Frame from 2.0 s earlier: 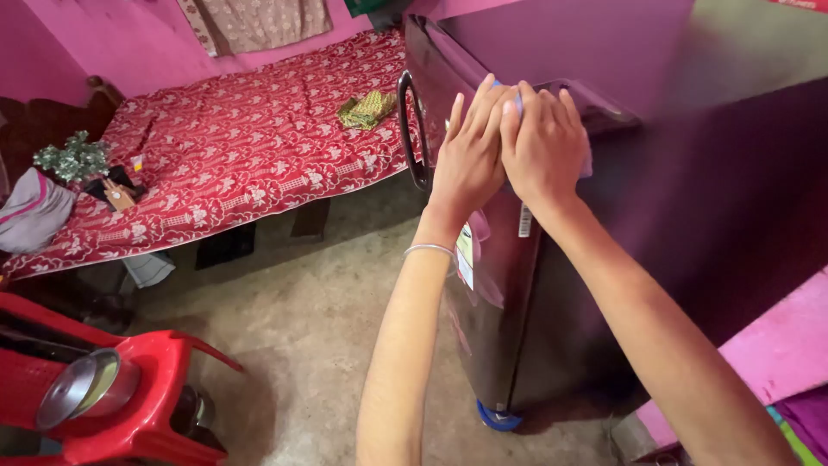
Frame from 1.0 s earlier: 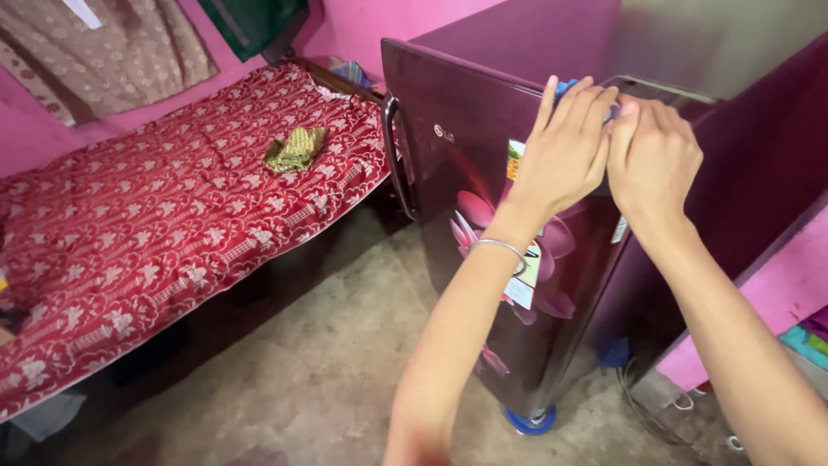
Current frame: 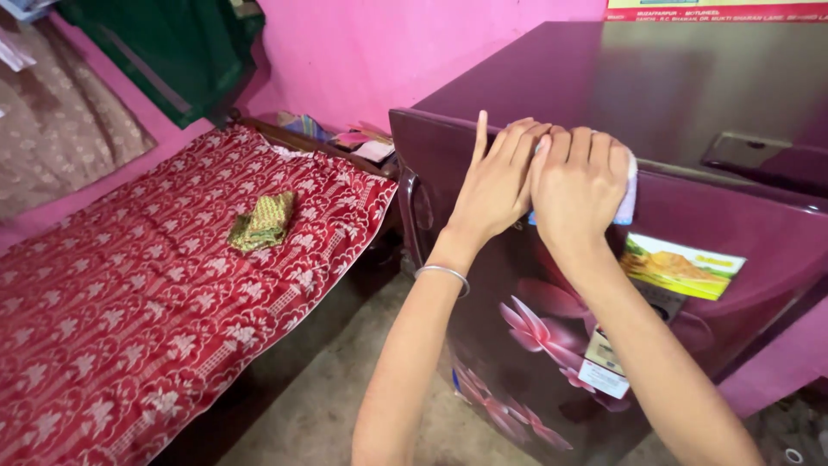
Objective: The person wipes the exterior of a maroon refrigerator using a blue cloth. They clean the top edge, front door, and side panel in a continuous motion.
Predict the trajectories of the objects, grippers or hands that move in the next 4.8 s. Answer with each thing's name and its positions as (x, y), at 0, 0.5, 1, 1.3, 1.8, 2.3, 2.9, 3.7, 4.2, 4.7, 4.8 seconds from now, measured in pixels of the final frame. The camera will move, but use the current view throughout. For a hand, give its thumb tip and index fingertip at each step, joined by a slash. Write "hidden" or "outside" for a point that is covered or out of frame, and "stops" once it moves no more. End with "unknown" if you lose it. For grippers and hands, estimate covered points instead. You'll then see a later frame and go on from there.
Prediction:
blue and lilac cleaning cloth: (580, 179) (524, 160) (543, 147) (486, 139) (462, 130) (558, 153) (767, 200) (656, 164) (551, 137) (447, 121) (437, 119)
left hand: (538, 158)/(545, 127) (487, 144)/(496, 113) (532, 142)/(541, 105) (489, 124)/(494, 104) (463, 113)/(470, 102) (571, 138)/(571, 124) (809, 175)/(782, 177) (661, 145)/(663, 138) (559, 125)/(560, 115) (454, 103)/(454, 99) (443, 105)/(445, 98)
right hand: (545, 140)/(561, 143) (493, 131)/(505, 120) (542, 131)/(551, 134) (496, 115)/(505, 119) (460, 106)/(472, 103) (569, 127)/(578, 129) outside (697, 148)/(694, 158) (571, 112)/(579, 119) (453, 89)/(459, 101) (443, 89)/(446, 102)

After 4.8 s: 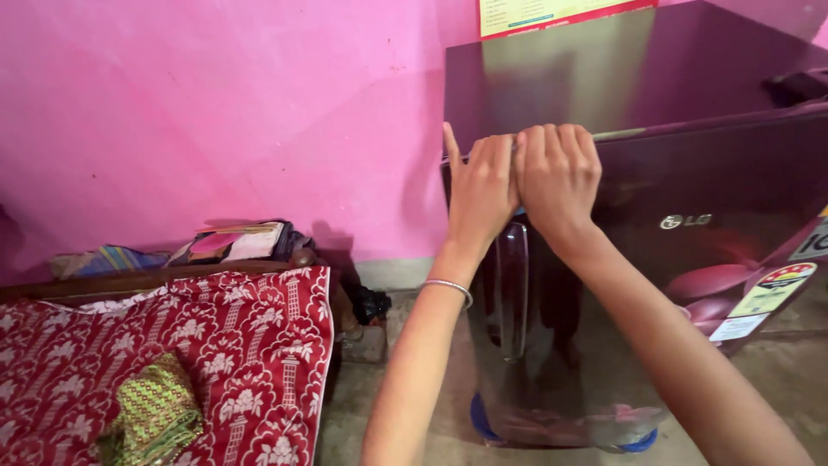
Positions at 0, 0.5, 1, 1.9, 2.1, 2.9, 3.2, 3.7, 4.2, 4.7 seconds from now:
blue and lilac cleaning cloth: (517, 171) (493, 181) (517, 167) (543, 165) (520, 164) (490, 165) (524, 165) (584, 152) (514, 164) (495, 169)
left hand: (518, 153)/(512, 146) (481, 158)/(481, 155) (513, 147)/(509, 147) (532, 149)/(529, 121) (506, 148)/(505, 124) (477, 163)/(471, 139) (516, 154)/(513, 131) (589, 153)/(586, 118) (505, 149)/(504, 122) (480, 167)/(479, 135)
right hand: (523, 135)/(532, 148) (479, 147)/(497, 159) (511, 140)/(532, 153) (531, 133)/(550, 138) (511, 130)/(529, 140) (479, 150)/(488, 138) (518, 142)/(527, 136) (592, 132)/(599, 125) (509, 131)/(524, 141) (478, 147)/(492, 141)

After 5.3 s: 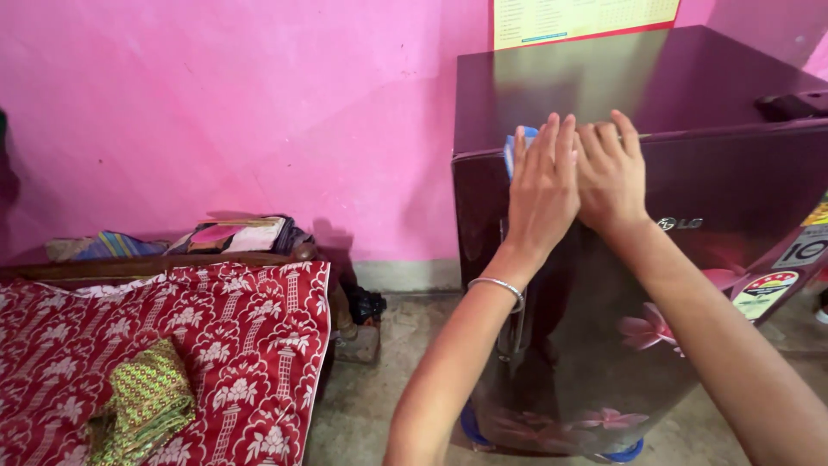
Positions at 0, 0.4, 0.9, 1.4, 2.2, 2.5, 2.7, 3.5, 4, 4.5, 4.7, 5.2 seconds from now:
blue and lilac cleaning cloth: (550, 162) (586, 166) (531, 165) (495, 166) (543, 162) (627, 159) (690, 158) (601, 167) (738, 158) (663, 162) (629, 165) (709, 146)
left hand: (571, 158)/(568, 122) (598, 134)/(576, 118) (530, 134)/(531, 129) (466, 163)/(475, 139) (575, 171)/(547, 131) (632, 158)/(611, 108) (584, 115)/(559, 73) (565, 77)/(539, 49) (576, 79)/(541, 51) (584, 81)/(549, 54) (582, 81)/(548, 54) (572, 86)/(537, 59)
right hand: (565, 159)/(567, 126) (578, 152)/(579, 138) (533, 149)/(540, 153) (478, 160)/(488, 133) (555, 165)/(557, 127) (632, 158)/(644, 121) (694, 150)/(716, 122) (597, 142)/(591, 125) (761, 136)/(748, 133) (660, 135)/(690, 82) (606, 135)/(618, 88) (723, 127)/(704, 105)

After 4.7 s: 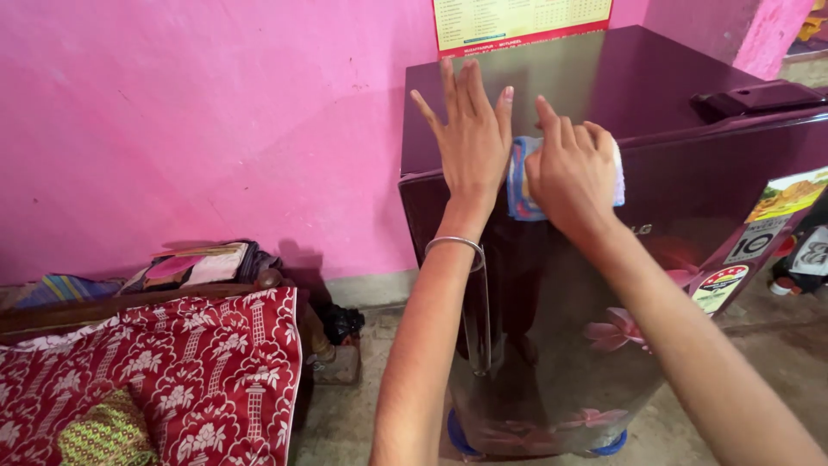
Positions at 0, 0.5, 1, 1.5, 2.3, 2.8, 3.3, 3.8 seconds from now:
blue and lilac cleaning cloth: (564, 176) (643, 150) (735, 135) (566, 175) (673, 159) (737, 141) (548, 176) (629, 171)
left hand: (508, 91)/(470, 63) (498, 96)/(461, 69) (496, 96)/(460, 71) (501, 96)/(465, 72) (493, 100)/(457, 78) (494, 101)/(458, 79) (498, 98)/(462, 78) (491, 104)/(456, 83)
right hand: (538, 146)/(543, 97) (654, 129)/(634, 107) (762, 108)/(736, 99) (532, 145)/(541, 159) (691, 131)/(682, 141) (773, 123)/(755, 132) (514, 151)/(518, 157) (628, 139)/(612, 144)

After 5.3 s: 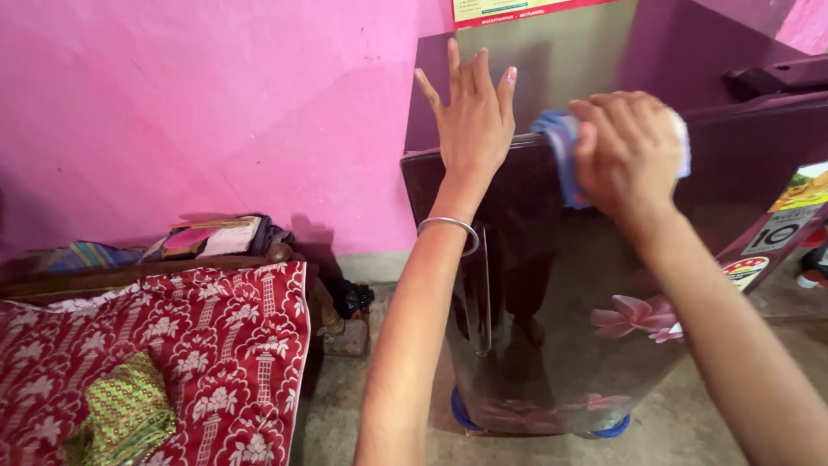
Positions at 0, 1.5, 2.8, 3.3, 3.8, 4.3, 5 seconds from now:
blue and lilac cleaning cloth: (608, 155) (442, 158) (554, 160) (483, 154) (432, 139) (427, 96) (462, 118)
left hand: (512, 76)/(481, 54) (312, 125)/(292, 104) (364, 178)/(340, 153) (336, 147)/(317, 122) (398, 108)/(434, 131) (401, 62)/(434, 64) (460, 105)/(466, 100)
right hand: (589, 124)/(578, 108) (399, 155)/(407, 154) (528, 135)/(538, 145) (457, 132)/(471, 144) (381, 118)/(393, 114) (432, 73)/(454, 44) (464, 122)/(477, 110)

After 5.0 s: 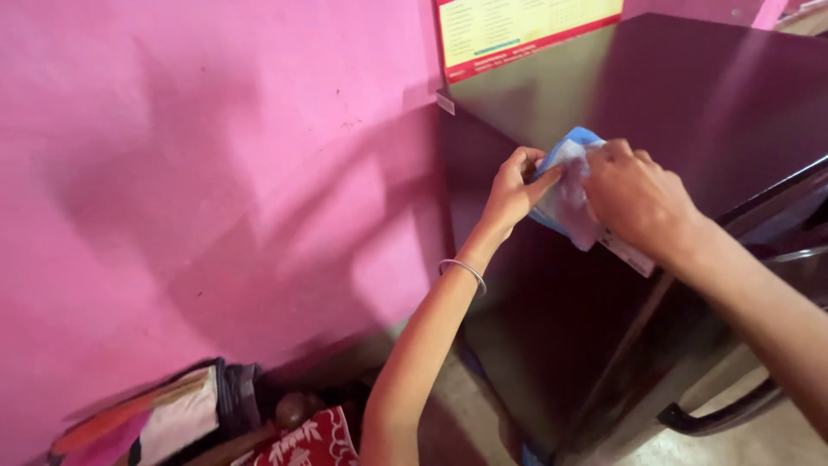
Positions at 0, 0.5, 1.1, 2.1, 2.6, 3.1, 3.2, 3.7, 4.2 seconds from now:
blue and lilac cleaning cloth: (572, 185) (605, 183) (640, 188) (646, 201) (605, 162) (628, 212) (615, 210) (544, 151) (544, 143)
left hand: (564, 169)/(552, 157) (560, 166)/(556, 147) (644, 177)/(661, 169) (652, 193)/(672, 179) (606, 152)/(625, 145) (650, 205)/(656, 179) (637, 208)/(640, 176) (551, 141)/(565, 128) (556, 132)/(560, 127)
right hand: (598, 194)/(602, 173) (587, 221)/(604, 152) (731, 191)/(717, 150) (727, 216)/(718, 153) (727, 207)/(715, 148) (665, 188)/(677, 126) (642, 176)/(651, 119) (624, 155)/(661, 127) (640, 164)/(670, 154)

